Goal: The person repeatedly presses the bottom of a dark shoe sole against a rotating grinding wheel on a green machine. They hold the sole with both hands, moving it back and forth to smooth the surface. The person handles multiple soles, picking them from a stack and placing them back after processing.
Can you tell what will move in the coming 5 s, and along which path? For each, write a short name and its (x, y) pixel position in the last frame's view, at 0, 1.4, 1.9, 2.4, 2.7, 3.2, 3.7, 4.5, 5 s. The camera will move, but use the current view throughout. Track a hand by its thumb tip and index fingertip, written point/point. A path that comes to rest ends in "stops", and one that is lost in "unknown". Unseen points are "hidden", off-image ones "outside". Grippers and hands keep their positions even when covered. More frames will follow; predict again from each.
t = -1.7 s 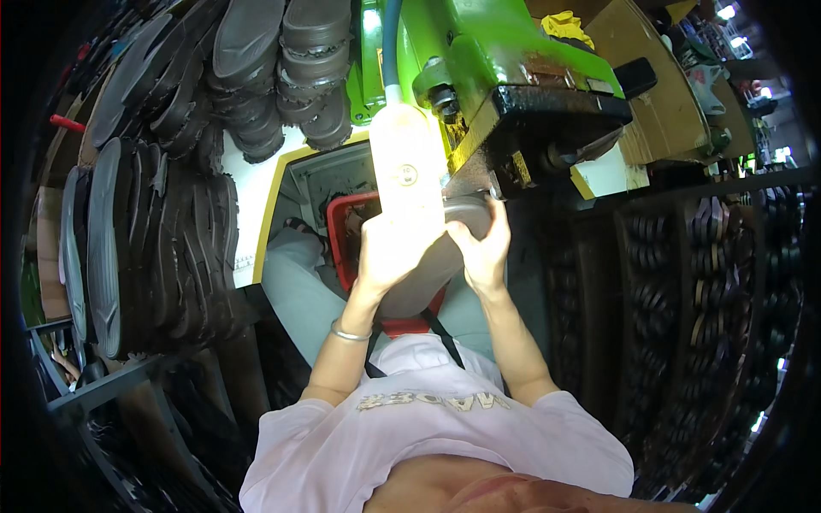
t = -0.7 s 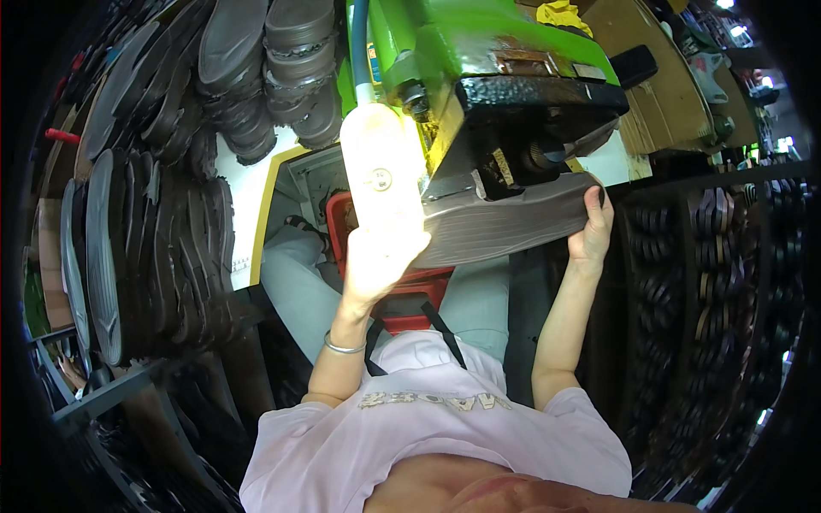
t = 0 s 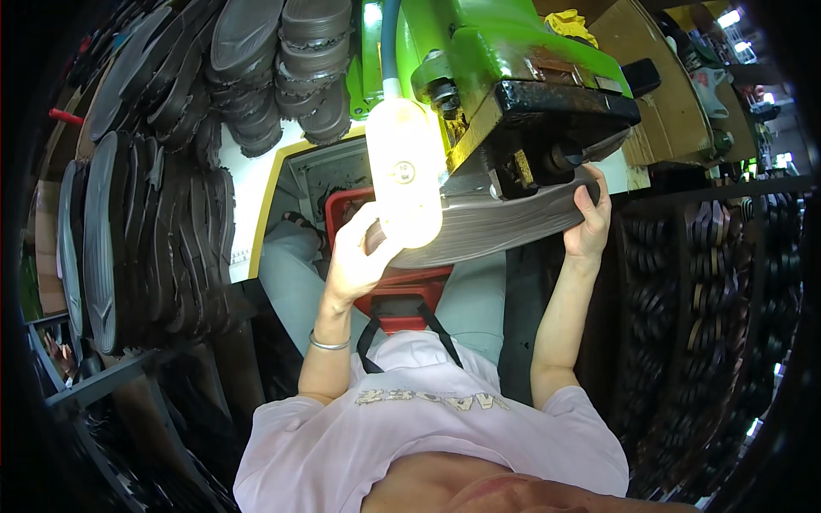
dark shoe sole: (485, 223) (491, 218) (486, 218) (460, 226) (458, 230) (435, 232) (411, 248) (427, 261) (478, 277)
left hand: (406, 238)/(404, 209) (437, 234)/(421, 208) (406, 212)/(405, 200) (422, 235)/(403, 211) (422, 223)/(406, 201) (417, 226)/(392, 201) (368, 246)/(345, 225) (424, 258)/(410, 235) (415, 271)/(409, 254)
right hand: (580, 188)/(581, 167) (590, 213)/(590, 178) (577, 201)/(579, 174) (551, 197)/(555, 167) (544, 183)/(547, 159) (519, 205)/(525, 179) (457, 220)/(471, 195) (462, 228)/(493, 204) (459, 243)/(470, 215)

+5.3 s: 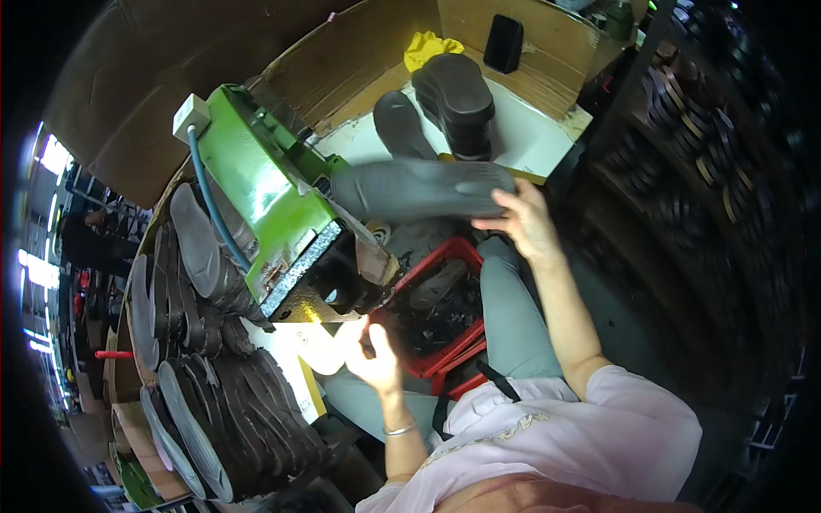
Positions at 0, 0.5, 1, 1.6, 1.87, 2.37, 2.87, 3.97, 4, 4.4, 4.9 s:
dark shoe sole: (421, 190) (372, 122) (372, 122) hidden hidden hidden hidden hidden hidden hidden hidden
dark shoe sole: (196, 241) (196, 241) (201, 261) (430, 351) (454, 333) (450, 329) (444, 336) (450, 327) (452, 328) (460, 323) (464, 282)
left hand: (369, 329)/(358, 320) (229, 285)/(209, 291) (225, 311)/(220, 298) (404, 346)/(394, 332) (443, 302)/(433, 300) (441, 304)/(429, 296) (437, 309)/(423, 302) (433, 305)/(417, 291) (434, 306)/(419, 291) (426, 324)/(388, 308) (421, 325)/(391, 308)
right hand: (495, 191)/(490, 180) (443, 194)/(453, 181) (451, 275)/(446, 265) (481, 365)/(472, 347) (468, 377)/(461, 352) (467, 379)/(460, 351) (467, 383)/(460, 350) (479, 368)/(471, 349) (477, 372)/(469, 353) (521, 338)/(516, 319) (535, 221)/(540, 198)

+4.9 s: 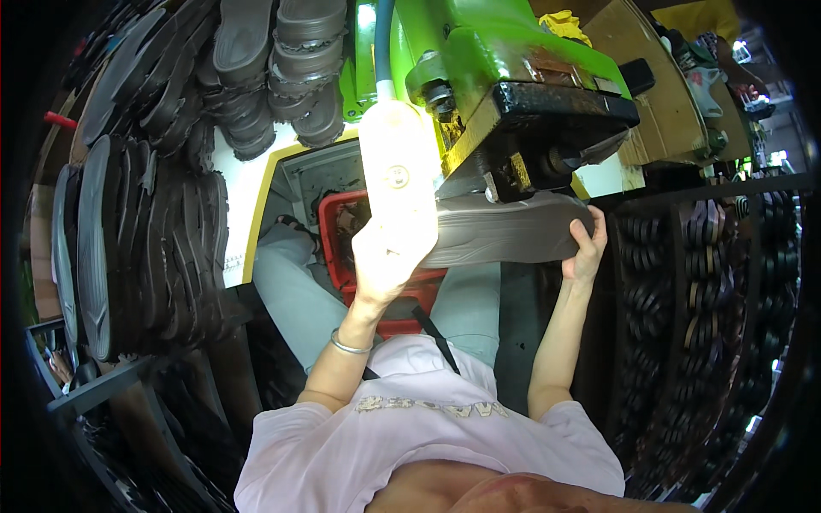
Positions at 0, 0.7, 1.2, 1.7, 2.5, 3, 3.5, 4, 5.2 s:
dark shoe sole: (494, 231) (491, 228) (460, 233) (456, 232) (445, 238) (429, 244) (432, 243) (427, 246) (490, 252)
left hand: (428, 246)/(411, 210) (424, 243)/(412, 211) (377, 253)/(368, 217) (388, 238)/(376, 214) (439, 243)/(418, 216) (407, 231)/(391, 215) (414, 242)/(400, 219) (402, 231)/(391, 216) (430, 241)/(425, 218)
right hand: (572, 224)/(585, 209) (574, 195)/(585, 182) (548, 211)/(564, 194) (542, 211)/(559, 195) (502, 207)/(522, 189) (488, 205)/(503, 188) (479, 217)/(503, 195) (464, 215)/(488, 192) (554, 261)/(561, 248)

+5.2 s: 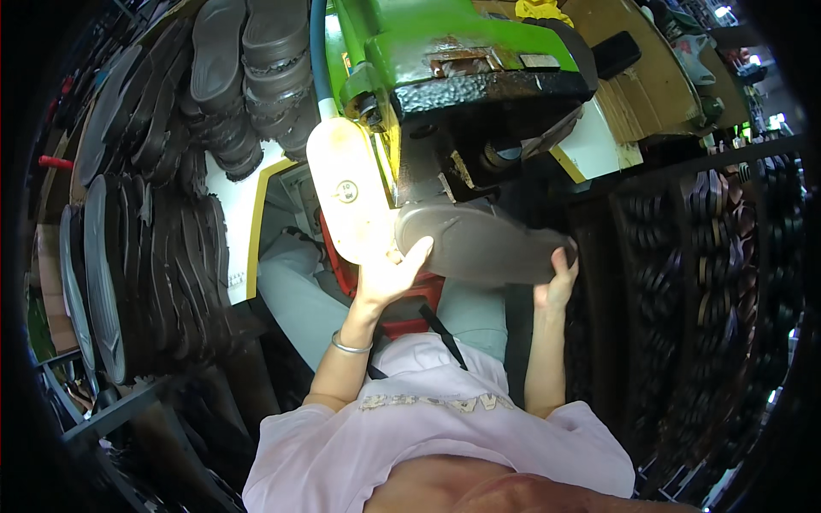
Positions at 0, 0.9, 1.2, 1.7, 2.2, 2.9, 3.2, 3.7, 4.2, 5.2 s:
dark shoe sole: (485, 246) (487, 223) (470, 230) (485, 217) (506, 209) (508, 212) (504, 221) (483, 212) (471, 211) (481, 213)
left hand: (422, 241)/(415, 219) (421, 231)/(409, 209) (391, 241)/(382, 212) (405, 237)/(391, 214) (431, 216)/(419, 204) (420, 230)/(419, 224) (408, 236)/(409, 240) (437, 236)/(410, 216) (417, 235)/(395, 214) (424, 230)/(408, 217)
right hand: (553, 249)/(560, 235) (582, 162)/(578, 153) (564, 169)/(564, 157) (589, 199)/(590, 168) (592, 131)/(585, 117) (607, 175)/(601, 145) (595, 183)/(594, 148) (579, 173)/(578, 145) (568, 181)/(567, 151) (576, 169)/(573, 136)

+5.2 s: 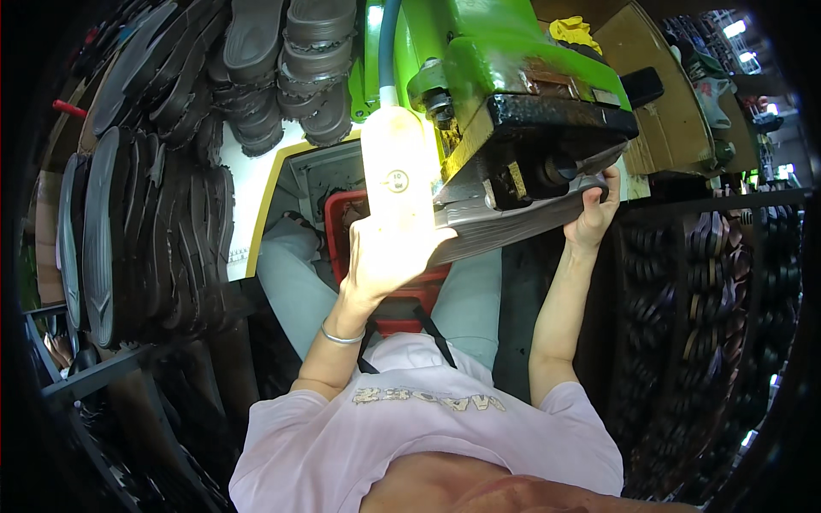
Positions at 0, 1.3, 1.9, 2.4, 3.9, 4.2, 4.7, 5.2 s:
dark shoe sole: (498, 223) (414, 259) (403, 263) (419, 264) (562, 63) (537, 35) stops
dark shoe sole: (253, 31) (253, 31) (253, 31) (253, 31) (253, 31) (253, 31) (253, 31) (157, 67)
left hand: (439, 232)/(426, 216) (384, 235)/(366, 217) (389, 234)/(368, 213) (425, 256)/(411, 225) (331, 154)/(322, 149) (353, 22)/outside (245, 42)/(224, 27) (176, 103)/(150, 104)
right hand: (594, 193)/(593, 162) (505, 210)/(511, 187) (469, 220)/(483, 199) (440, 244)/(460, 217) (536, 103)/(519, 98) (475, 175)/(474, 169) (414, 220)/(408, 207) (393, 238)/(387, 227)

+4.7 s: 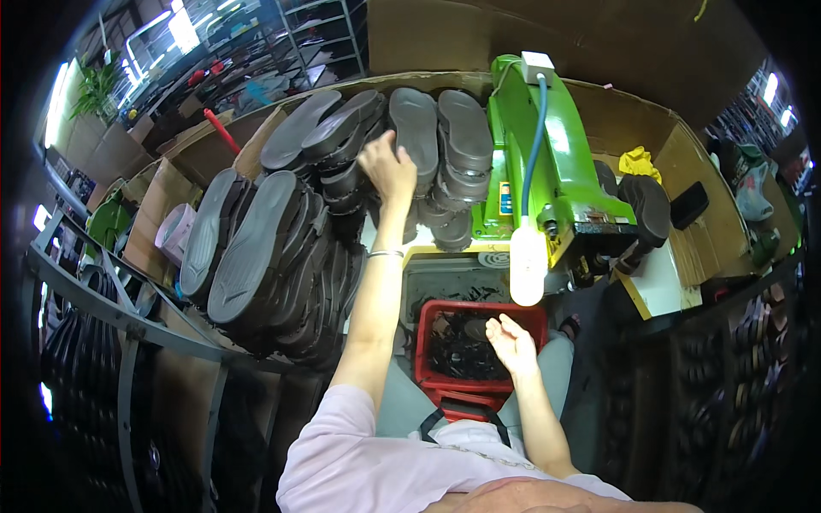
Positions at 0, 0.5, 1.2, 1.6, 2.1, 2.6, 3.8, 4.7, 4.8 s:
dark shoe sole: (413, 136) (347, 144) (526, 373) (530, 362) (577, 344) (586, 332) (553, 328) (530, 333) (532, 332)
left hand: (404, 152)/(390, 133) (358, 179)/(340, 170) (519, 360)/(521, 339) (537, 338)/(536, 321) (533, 341)/(529, 318) (536, 339)/(533, 316) (500, 328)/(493, 305) (484, 347)/(480, 326) (505, 344)/(498, 321)
right hand: (506, 325)/(502, 315) (487, 336)/(483, 327) (539, 414)/(543, 389) (520, 424)/(513, 401) (633, 339)/(638, 322) (649, 309)/(656, 292) (618, 315)/(630, 298) (565, 319)/(578, 304) (569, 319)/(581, 304)

